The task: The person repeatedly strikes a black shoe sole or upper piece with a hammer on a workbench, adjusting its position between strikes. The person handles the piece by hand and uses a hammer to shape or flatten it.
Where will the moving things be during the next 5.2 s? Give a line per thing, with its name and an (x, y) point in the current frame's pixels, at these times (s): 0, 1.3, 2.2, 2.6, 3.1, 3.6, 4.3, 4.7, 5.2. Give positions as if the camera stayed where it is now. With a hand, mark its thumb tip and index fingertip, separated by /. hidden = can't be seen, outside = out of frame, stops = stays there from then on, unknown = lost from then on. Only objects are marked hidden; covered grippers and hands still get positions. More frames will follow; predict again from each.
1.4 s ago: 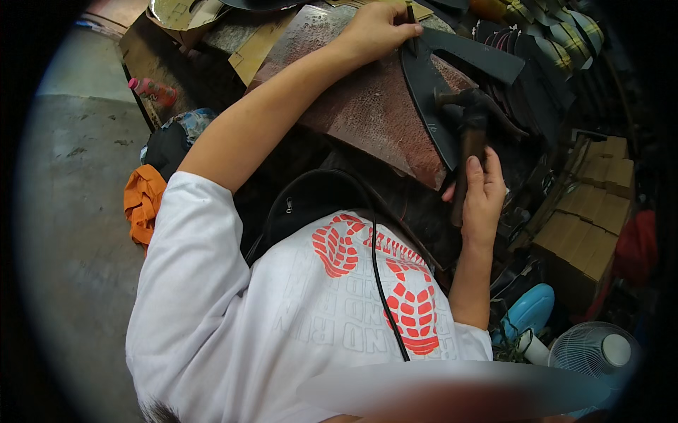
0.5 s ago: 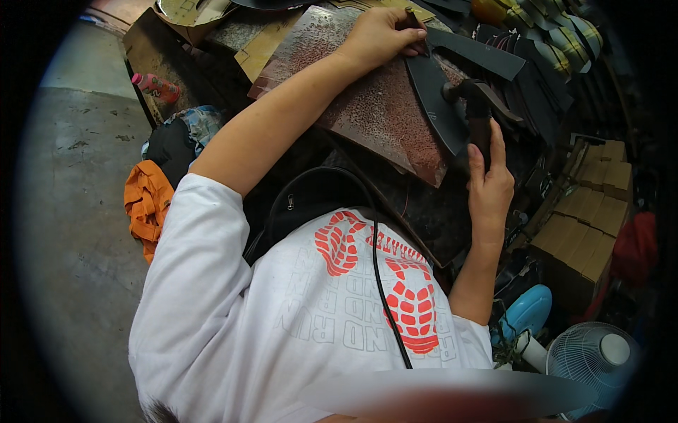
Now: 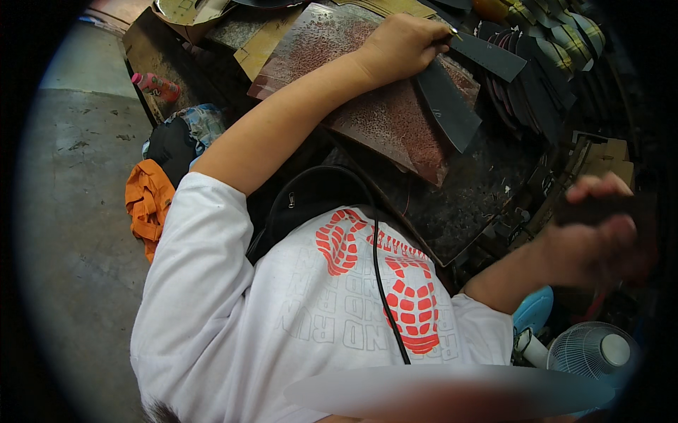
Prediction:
claw hammer: (625, 217) (490, 124) (499, 122) (490, 124) (624, 252) (495, 126) (583, 146) (496, 126) (619, 252)
small metal punch: (445, 37) (427, 36) (444, 36) (423, 26) (447, 40) (432, 39) (469, 59) (435, 38) (463, 52)
black V-shaped shoe upper piece: (438, 85) (435, 86) (442, 87) (435, 79) (444, 90) (439, 85) (452, 97) (441, 86) (452, 97)
left hand: (444, 47)/(445, 36) (437, 40)/(435, 35) (440, 44)/(437, 40) (429, 27)/(430, 34) (449, 50)/(450, 39) (434, 38)/(430, 43) (454, 65)/(463, 59) (437, 38)/(435, 43) (456, 61)/(463, 51)
right hand: (622, 207)/(629, 157) (483, 146)/(504, 117) (487, 145)/(509, 119) (482, 151)/(501, 122) (641, 252)/(626, 182) (490, 149)/(510, 122) (547, 152)/(549, 121) (492, 150)/(514, 122) (644, 257)/(644, 176)

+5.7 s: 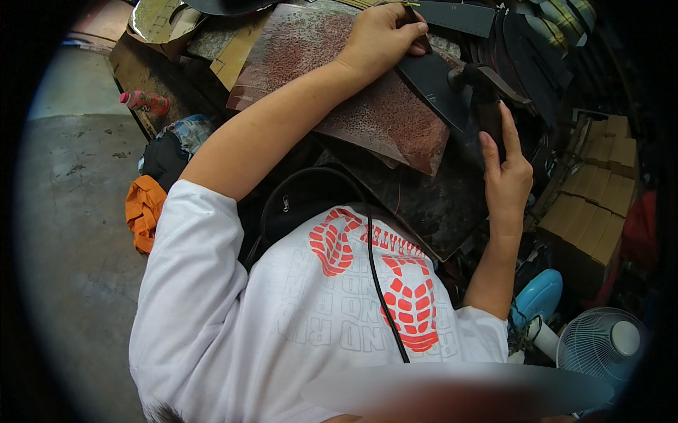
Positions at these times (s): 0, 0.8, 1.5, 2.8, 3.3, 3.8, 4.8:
claw hammer: (488, 112) (628, 248) (491, 110) (612, 209) (497, 122) (492, 119) (482, 113)
small metal punch: (416, 25) (427, 27) (425, 28) (442, 33) (427, 14) stops
black V-shaped shoe upper piece: (426, 74) (437, 79) (430, 77) (440, 80) (427, 70) (427, 52) (417, 59)
left hand: (421, 25)/(420, 32) (434, 39)/(431, 30) (429, 30)/(424, 37) (446, 45)/(446, 34) (430, 16)/(428, 21) outside (429, 12)/(428, 15)

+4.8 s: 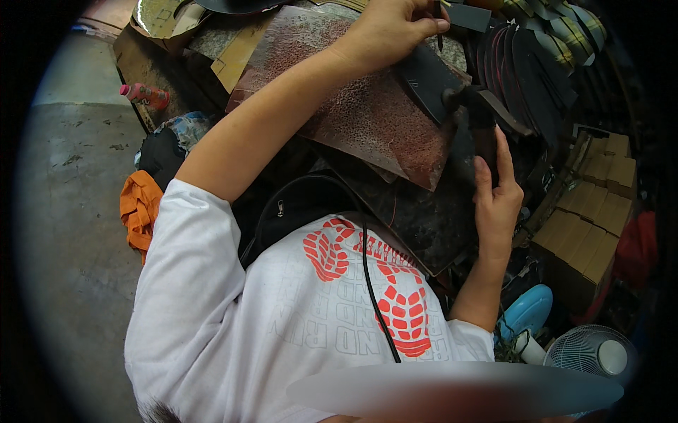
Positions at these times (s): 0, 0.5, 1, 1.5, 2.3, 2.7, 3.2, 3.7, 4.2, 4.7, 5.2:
claw hammer: (483, 130) (483, 130) (556, 114) (488, 120) (489, 119) (515, 119) (516, 116) (516, 123) (520, 126) (524, 121) (488, 129)
small metal punch: (439, 23) (425, 32) (462, 52) (432, 35) (440, 36) (442, 39) (460, 48) (446, 43) (468, 52) (466, 50) (447, 44)
black V-shaped shoe upper piece: (422, 72) (422, 78) (437, 93) (425, 81) (431, 84) (434, 84) (441, 94) (434, 87) (442, 96) (442, 98) (431, 89)
left hand: (438, 24)/(437, 27) (427, 33)/(424, 37) (449, 60)/(453, 51) (434, 35)/(429, 38) (442, 39)/(433, 37) (442, 42)/(433, 44) (456, 57)/(461, 47) (449, 47)/(439, 48) (464, 62)/(466, 53) (456, 61)/(463, 54) (450, 45)/(440, 50)
right hand: (476, 159)/(495, 130) (476, 160)/(493, 133) (545, 136)/(562, 102) (483, 148)/(501, 122) (490, 146)/(509, 117) (513, 158)/(537, 129) (504, 141)/(528, 114) (516, 162)/(536, 135) (511, 160)/(530, 131) (516, 149)/(537, 122) (481, 161)/(499, 131)

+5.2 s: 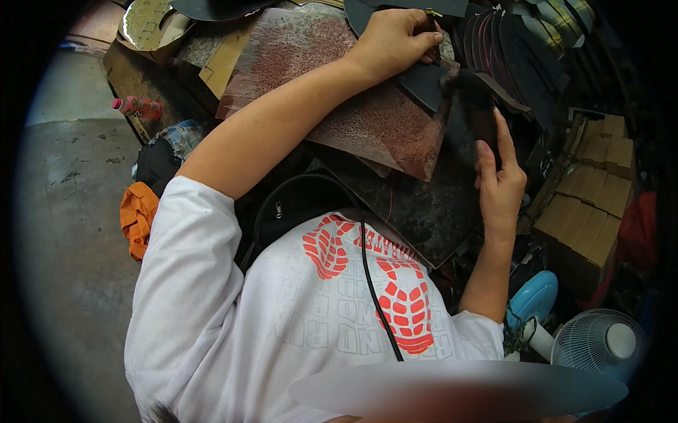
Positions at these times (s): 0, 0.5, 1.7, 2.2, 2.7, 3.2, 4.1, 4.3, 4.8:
claw hammer: (481, 116) (617, 235) (467, 167) stops
small metal punch: (433, 34) (463, 48) hidden outside outside outside (404, 15) (410, 6) (420, 6)
black V-shaped shoe upper piece: (421, 80) (433, 95) (381, 52) (392, 49) (540, 43) (526, 53) (520, 86) stops
left hand: (436, 35)/(427, 41) (456, 59)/(460, 51) outside outside outside outside (412, 11)/(400, 10) (417, 11)/(407, 10) (426, 16)/(417, 16)
right hand: (476, 149)/(492, 118) (587, 191)/(598, 161) (410, 202)/(409, 178) (406, 240)/(415, 217) (455, 251)/(474, 210) (461, 49)/(495, 23) (470, 50)/(502, 27) (479, 45)/(506, 27) outside

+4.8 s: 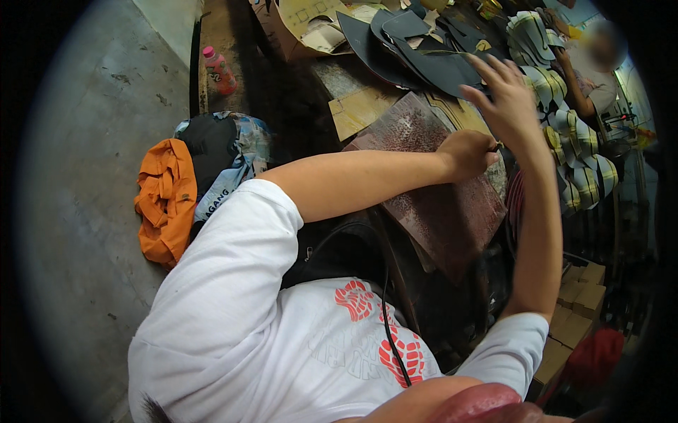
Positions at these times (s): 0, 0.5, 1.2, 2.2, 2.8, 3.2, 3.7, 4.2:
claw hammer: (484, 274) (484, 274) (484, 274) (477, 276) (542, 263) (498, 216) stops
small metal punch: (495, 148) (485, 130) (470, 106) (476, 144) (472, 147) (481, 124) (476, 132) (473, 136)
black U-shaped shoe upper piece: (440, 69) (416, 55) (483, 180) (474, 203) (469, 201) (470, 194) stops
left hand: (495, 158)/(487, 153) (495, 157)/(492, 148) (471, 91)/(472, 99) (473, 153)/(466, 143) (470, 157)/(464, 144) (490, 135)/(480, 132) (478, 134)/(474, 134) (480, 142)/(479, 137)
right hand: (463, 88)/(473, 54) (434, 52)/(423, 28) (509, 232)/(507, 215) (468, 280)/(488, 264) (527, 280)/(542, 266) (491, 218)/(506, 203) stops

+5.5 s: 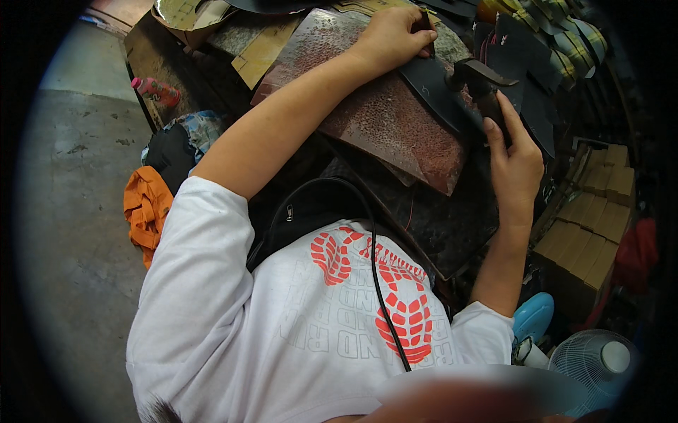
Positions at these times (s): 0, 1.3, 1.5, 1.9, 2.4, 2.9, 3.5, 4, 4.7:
claw hammer: (488, 104) (610, 181) (590, 129) (486, 124) (618, 225) (486, 130) (490, 133) (608, 230) (502, 136)
small metal punch: (428, 32) (439, 41) (457, 51) (426, 38) (449, 51) (428, 43) (436, 46) (443, 52) (437, 48)
black U-shaped shoe upper piece: (441, 99) (451, 113) (452, 115) (442, 112) (451, 117) (442, 111) (444, 111) (450, 115) (446, 108)
left hand: (429, 32)/(423, 34) (442, 46)/(438, 42) (450, 60)/(450, 51) (430, 41)/(426, 42) (446, 59)/(444, 53) (428, 43)/(422, 46) (440, 45)/(437, 45) (447, 58)/(446, 52) (443, 52)/(440, 50)
right hand: (493, 127)/(504, 103) (629, 148)/(620, 105) (557, 133)/(565, 92) (483, 142)/(497, 115) (599, 169)/(593, 128) (488, 150)/(503, 127) (487, 153)/(504, 129) (601, 222)/(597, 171) (499, 156)/(515, 134)

